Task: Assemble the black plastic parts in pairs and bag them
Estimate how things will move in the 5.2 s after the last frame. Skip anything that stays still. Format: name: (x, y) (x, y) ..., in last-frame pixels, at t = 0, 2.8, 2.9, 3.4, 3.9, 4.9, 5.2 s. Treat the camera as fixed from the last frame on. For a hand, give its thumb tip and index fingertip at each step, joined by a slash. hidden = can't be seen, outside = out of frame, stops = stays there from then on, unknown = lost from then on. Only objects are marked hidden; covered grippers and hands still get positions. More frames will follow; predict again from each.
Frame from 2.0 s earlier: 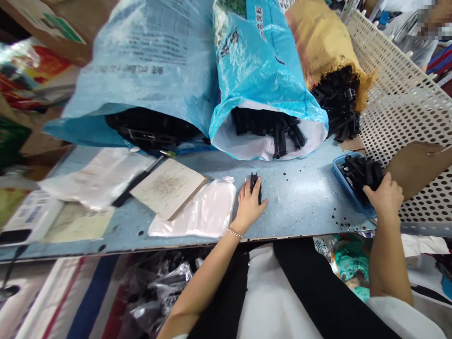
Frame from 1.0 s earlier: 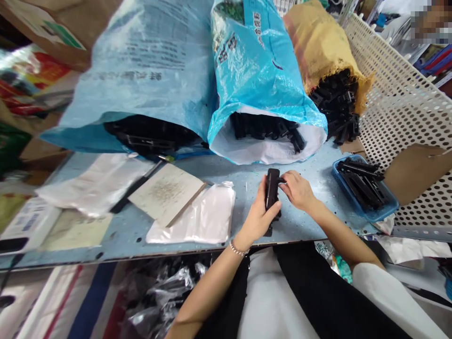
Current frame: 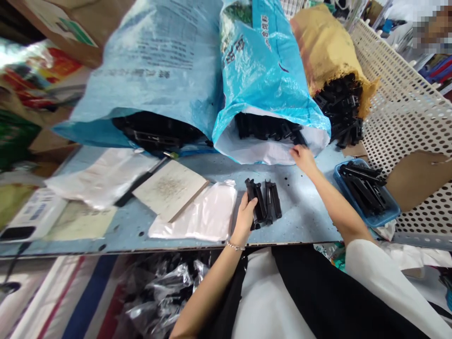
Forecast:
black plastic part pair: (256, 202) (287, 199) stops
black plastic part pair: (298, 137) (257, 209) (274, 204) stops
black plastic part pair: hidden (285, 145) (270, 166) (262, 197) (253, 200) hidden hidden
black plastic part pair: hidden hidden hidden hidden hidden (272, 193) (262, 197)
left hand: (254, 197)/(253, 187) (257, 195)/(247, 181) (256, 190)/(251, 174) (265, 201)/(253, 179) (252, 191)/(253, 185) (271, 198)/(275, 173) (271, 205)/(261, 187)
right hand: (286, 156)/(285, 158) (288, 146)/(283, 151) (284, 166)/(274, 177) (269, 183)/(270, 190) (255, 238)/(261, 228) (276, 209)/(272, 227) (274, 194)/(275, 188)

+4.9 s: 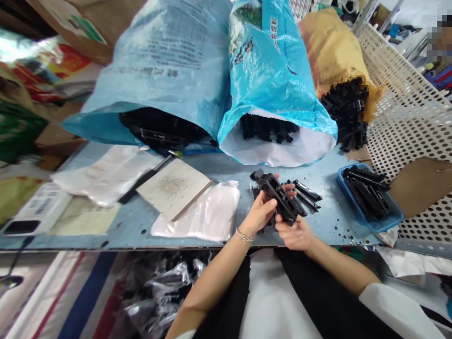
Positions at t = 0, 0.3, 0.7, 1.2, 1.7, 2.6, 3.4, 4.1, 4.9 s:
black plastic part pair: (277, 196) (266, 199) (256, 204) (242, 198) (253, 200) (244, 212) (250, 199) (221, 183) (222, 233)
small clear plastic bag: hidden hidden hidden hidden hidden hidden (220, 208) (210, 213) (215, 208)
left hand: (277, 201)/(280, 176) (276, 208)/(266, 189) (263, 203)/(260, 194) (247, 199)/(234, 184) (255, 200)/(250, 192) unknown
right hand: (280, 212)/(275, 230) (279, 197)/(279, 190) (266, 225)/(274, 217) (257, 218)/(261, 228) (279, 134)/(282, 126) (250, 234)/(244, 225) (251, 218)/(247, 214) (225, 198)/(221, 199) (231, 238)/(227, 243)

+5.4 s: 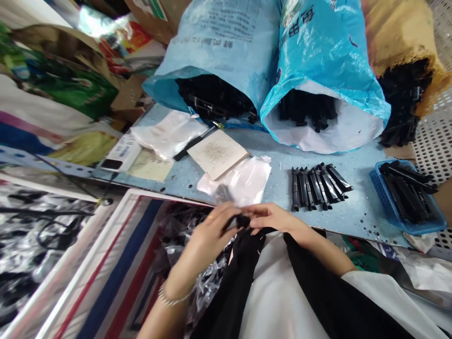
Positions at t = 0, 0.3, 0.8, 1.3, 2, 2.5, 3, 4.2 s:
black plastic part pair: (311, 187) (311, 187) (311, 187) (311, 187) (311, 187) (311, 187) (310, 183) (284, 172)
black plastic part pair: (298, 188) (298, 187) (286, 187) (276, 160) (266, 194) (227, 221) hidden hidden
small clear plastic bag: hidden (246, 182) (247, 175) (249, 180) (250, 176) (230, 207) (200, 234) hidden
right hand: (250, 225)/(241, 215) (302, 195)/(306, 192) (293, 198)/(292, 192) (277, 174)/(278, 177) (273, 198)/(266, 206) (263, 209)/(258, 200) (312, 196)/(313, 185) (284, 188)/(284, 186)

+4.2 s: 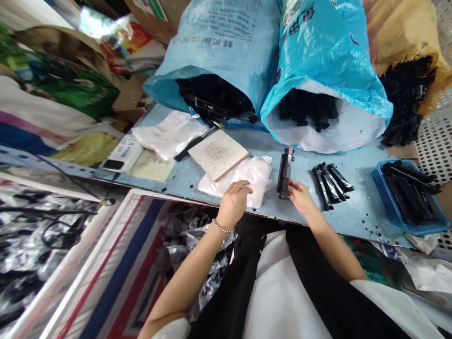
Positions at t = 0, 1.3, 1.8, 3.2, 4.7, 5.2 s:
black plastic part pair: (340, 179) (340, 179) (340, 179) (340, 179) (268, 161) (277, 162)
black plastic part pair: (325, 186) (318, 188) (293, 176) (234, 206) hidden hidden
small clear plastic bag: hidden (246, 182) (250, 180) (235, 198) hidden hidden
left hand: (245, 191)/(253, 191) (234, 221)/(231, 225) (253, 182)/(249, 187) (229, 235)/(246, 225) (245, 183)/(237, 183) (258, 188)/(254, 185)
right hand: (285, 188)/(285, 187) (325, 199)/(324, 194) (294, 189)/(293, 191) (280, 206)/(275, 197) (267, 176)/(269, 176) (277, 173)/(278, 176)

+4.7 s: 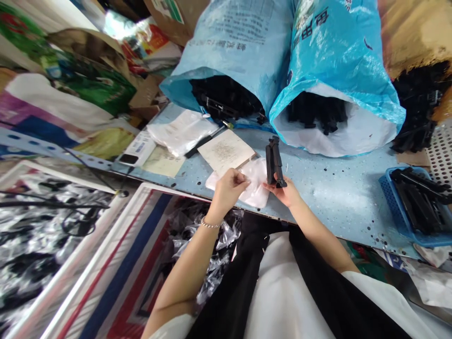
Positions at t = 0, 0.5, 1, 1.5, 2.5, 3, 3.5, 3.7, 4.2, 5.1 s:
black plastic part pair: (275, 162) (284, 163) (287, 199) (279, 192) hidden hidden hidden hidden hidden hidden
black plastic part pair: hidden hidden hidden hidden (346, 113) (339, 175) (358, 184) (338, 190) (338, 192) (327, 183)
left hand: (251, 182)/(243, 182) (263, 187)/(259, 185) (251, 189)/(261, 174) (252, 203)/(263, 184) (234, 240)/(226, 247) (311, 187)/(299, 163) (312, 206)/(305, 173) (303, 193)/(296, 173) (307, 200)/(296, 174) (313, 186)/(311, 181)
right hand: (273, 176)/(274, 177) (282, 174)/(283, 177) (289, 205)/(283, 212) (279, 201)/(272, 205) (336, 118)/(343, 118) (322, 186)/(311, 190) (322, 180)/(319, 199) (314, 185)/(315, 192) (317, 177)/(313, 200) (307, 134)/(306, 131)

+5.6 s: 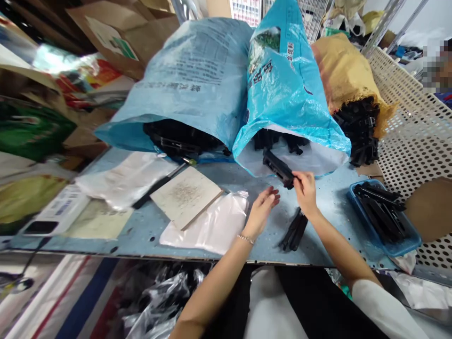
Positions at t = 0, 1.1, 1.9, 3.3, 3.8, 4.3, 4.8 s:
black plastic part pair: (278, 168) (268, 225) (281, 239) (275, 261) (275, 248) (298, 250) (298, 250)
black plastic part pair: hidden hidden (278, 195) (261, 221) (257, 224) (278, 233) (276, 235)
black plastic part pair: hidden hidden hidden hidden hidden (296, 148) (280, 205)
left hand: (273, 194)/(273, 188) (268, 220)/(266, 208) (276, 224)/(276, 214) (263, 210)/(259, 191) (260, 218)/(262, 209) (269, 223)/(267, 209) (279, 193)/(281, 189)
right hand: (297, 177)/(291, 171) (272, 207)/(273, 212) (280, 179)/(281, 175) (268, 242)/(277, 239) (281, 217)/(281, 222) (297, 151)/(295, 152) (296, 216)/(291, 217)

